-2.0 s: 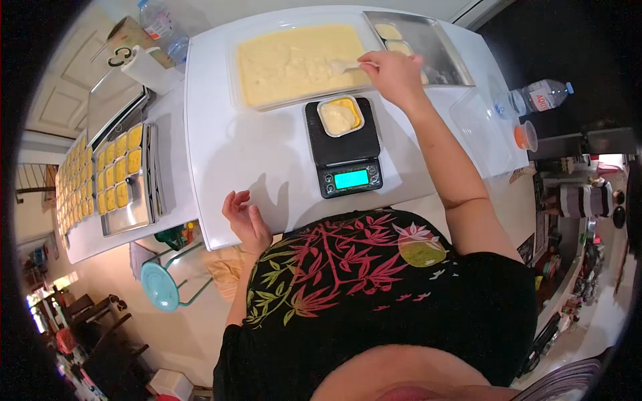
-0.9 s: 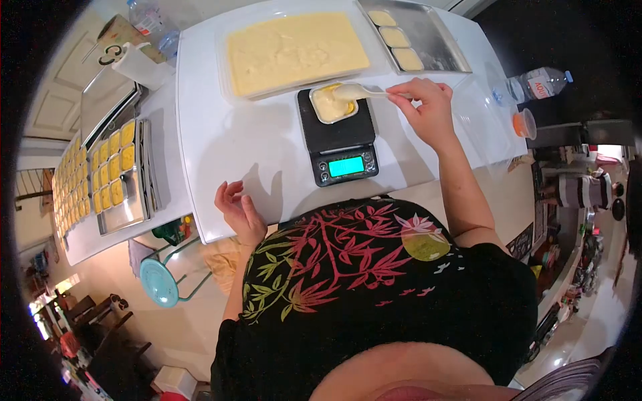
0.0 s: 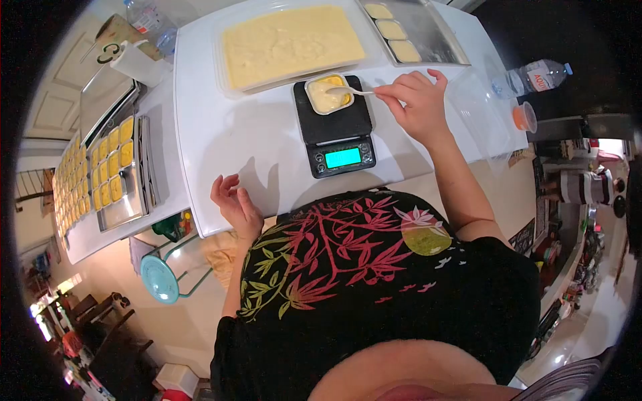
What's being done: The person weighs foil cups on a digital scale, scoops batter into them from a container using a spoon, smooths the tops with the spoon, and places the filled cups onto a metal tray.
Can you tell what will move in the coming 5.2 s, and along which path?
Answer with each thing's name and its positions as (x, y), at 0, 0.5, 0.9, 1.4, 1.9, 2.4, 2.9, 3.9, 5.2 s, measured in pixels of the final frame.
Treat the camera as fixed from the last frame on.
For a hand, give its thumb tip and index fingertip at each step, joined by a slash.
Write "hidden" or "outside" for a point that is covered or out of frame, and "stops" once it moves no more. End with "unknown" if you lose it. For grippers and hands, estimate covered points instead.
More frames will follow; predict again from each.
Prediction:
white plastic spoon: (352, 91) (359, 83) (349, 83) (350, 78) (424, 122) (441, 123) (441, 123) (437, 123) (442, 119)
square foil cup of batter: (328, 94) (328, 94) (328, 94) (335, 96) (408, 126) (424, 127) (427, 124) (427, 122) (431, 119)
left hand: (239, 186)/(218, 176) (240, 168)/(229, 148) (273, 95)/(276, 83) (278, 85)/(283, 72) (397, 86)/(391, 87) (387, 129)/(381, 116) (382, 126)/(374, 116) (382, 120)/(372, 111) (402, 113)/(391, 119)
right hand: (382, 94)/(380, 93) (383, 88)/(382, 86) (373, 90)/(370, 96) (375, 93)/(369, 99) (435, 144)/(430, 147) (455, 128)/(455, 124) (455, 123)/(455, 121) (451, 117)/(450, 118) (459, 118)/(460, 117)

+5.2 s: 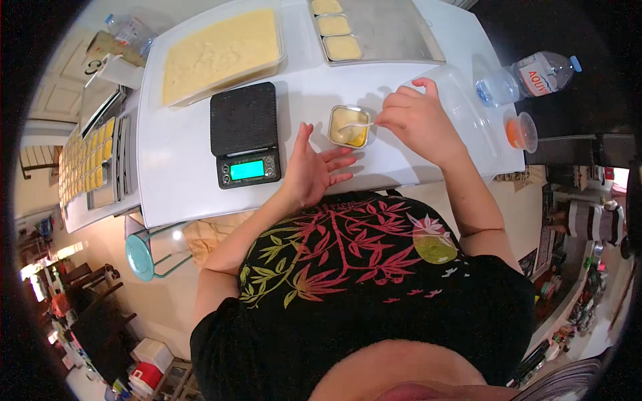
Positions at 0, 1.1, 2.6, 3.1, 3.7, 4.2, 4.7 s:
square foil cup of batter: (349, 126) (339, 119) stops
left hand: (300, 121)/(313, 127) (280, 119)/(295, 119) (268, 259)/(276, 257) (261, 259)/(270, 258) (242, 249)/(238, 252) (339, 148)/(312, 91) (339, 140)/(331, 82)
right hand: (385, 124)/(384, 123) (370, 110)/(372, 110) (380, 117)/(380, 114) (374, 117)/(376, 116) (382, 107)/(381, 106) stops

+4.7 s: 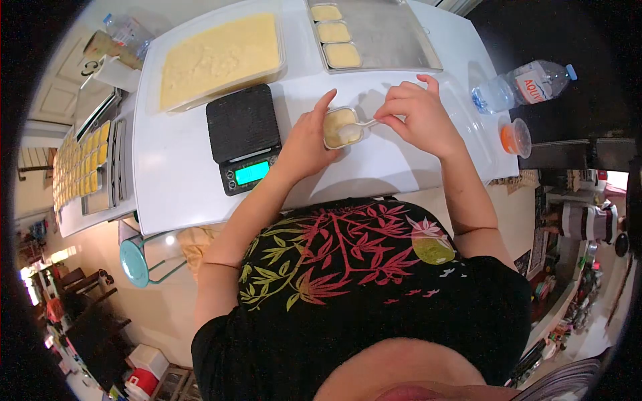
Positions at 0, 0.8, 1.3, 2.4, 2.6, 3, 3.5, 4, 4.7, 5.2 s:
white plastic spoon: (359, 128) (365, 129) (366, 129) (260, 56) (257, 64) (267, 64) stops
square foil cup of batter: (341, 127) (338, 127) (338, 127) (338, 127) (338, 127) (337, 127) (347, 132) (348, 135) (351, 134) (353, 135)
left hand: (338, 148)/(332, 91) (327, 151)/(306, 80) (187, 170)/(146, 170) (172, 185)/(149, 188) stops
right hand: (384, 118)/(383, 118) (390, 120)/(390, 120) (391, 122)/(391, 121) (276, 50)/(277, 44) (279, 68)/(276, 56) (347, 149)/(331, 109) (356, 151)/(332, 107) (362, 158)/(339, 104) (364, 154)/(338, 116) (364, 155)/(341, 116)

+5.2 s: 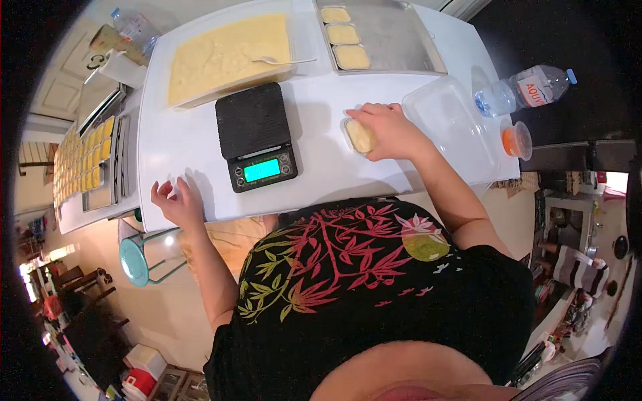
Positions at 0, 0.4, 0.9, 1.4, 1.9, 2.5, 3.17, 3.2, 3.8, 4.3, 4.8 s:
right hand: (372, 155)/(351, 116) (370, 154)/(348, 103) (368, 156)/(353, 101) (368, 158)/(356, 105) (373, 155)/(358, 106) (376, 159)/(351, 113) (370, 154)/(358, 102) (370, 153)/(354, 103) (366, 158)/(363, 107) (372, 158)/(373, 113) (372, 160)/(372, 118)

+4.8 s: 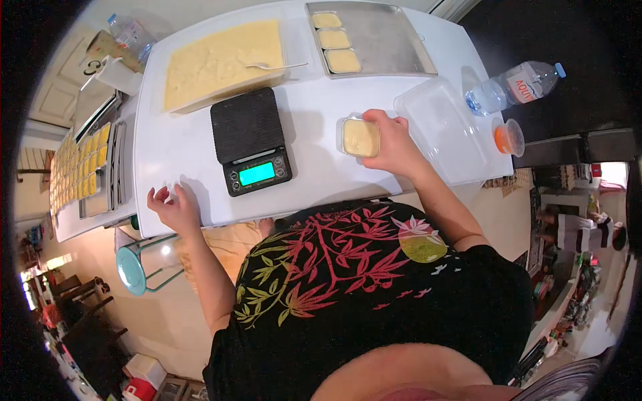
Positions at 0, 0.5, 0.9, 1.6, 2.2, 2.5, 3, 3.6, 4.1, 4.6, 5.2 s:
square foil cup of batter: (361, 137) (362, 141) (364, 138) (364, 140) (364, 140) (363, 139) (364, 140) (372, 135) (371, 136) outside (321, 6)
left hand: (176, 186)/(152, 189) (176, 184)/(153, 188) (175, 183)/(155, 188) (167, 185)/(169, 190) (175, 181)/(159, 187) (174, 181)/(159, 188) (176, 181)/(161, 187) stops
right hand: (365, 161)/(364, 120) (365, 160)/(368, 120) (367, 161)/(371, 121) (364, 158)/(376, 119) (363, 159)/(373, 120) (362, 160)/(372, 119) (366, 172)/(374, 110) (370, 157)/(376, 105) (373, 155)/(364, 103) (354, 15)/outside (314, 2)/outside

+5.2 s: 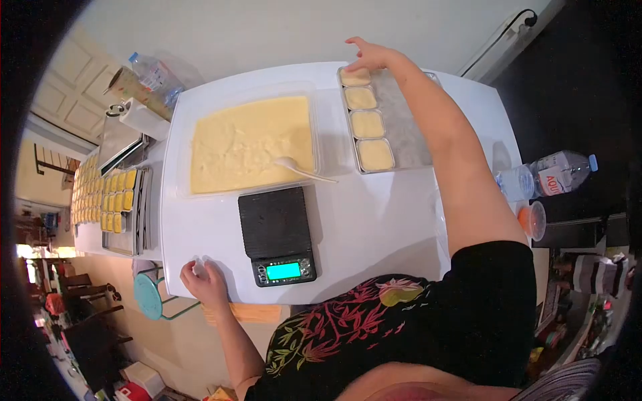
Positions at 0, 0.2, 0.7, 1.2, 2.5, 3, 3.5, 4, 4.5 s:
white plastic spoon: (299, 170) (299, 170) (299, 170) (299, 170) (294, 163) (299, 154) (298, 142) (294, 148) (294, 149)
square foil cup with yellow filling: (118, 224) (118, 224) (118, 224) (118, 224) (201, 227) (260, 217) stops
left hand: (205, 264)/(193, 263) (205, 264)/(193, 263) (201, 266)/(187, 266) (123, 235)/(111, 241) (204, 248)/(168, 207) (252, 246)/(223, 210) (199, 264)/(196, 263) (208, 269)/(198, 266) (289, 303)/(293, 286)
right hand: (347, 73)/(347, 41) (345, 59)/(350, 38) outside outside (289, 173)/(307, 151) (305, 164)/(311, 158) (307, 148)/(307, 139) (298, 155)/(300, 150) (294, 158)/(298, 151)

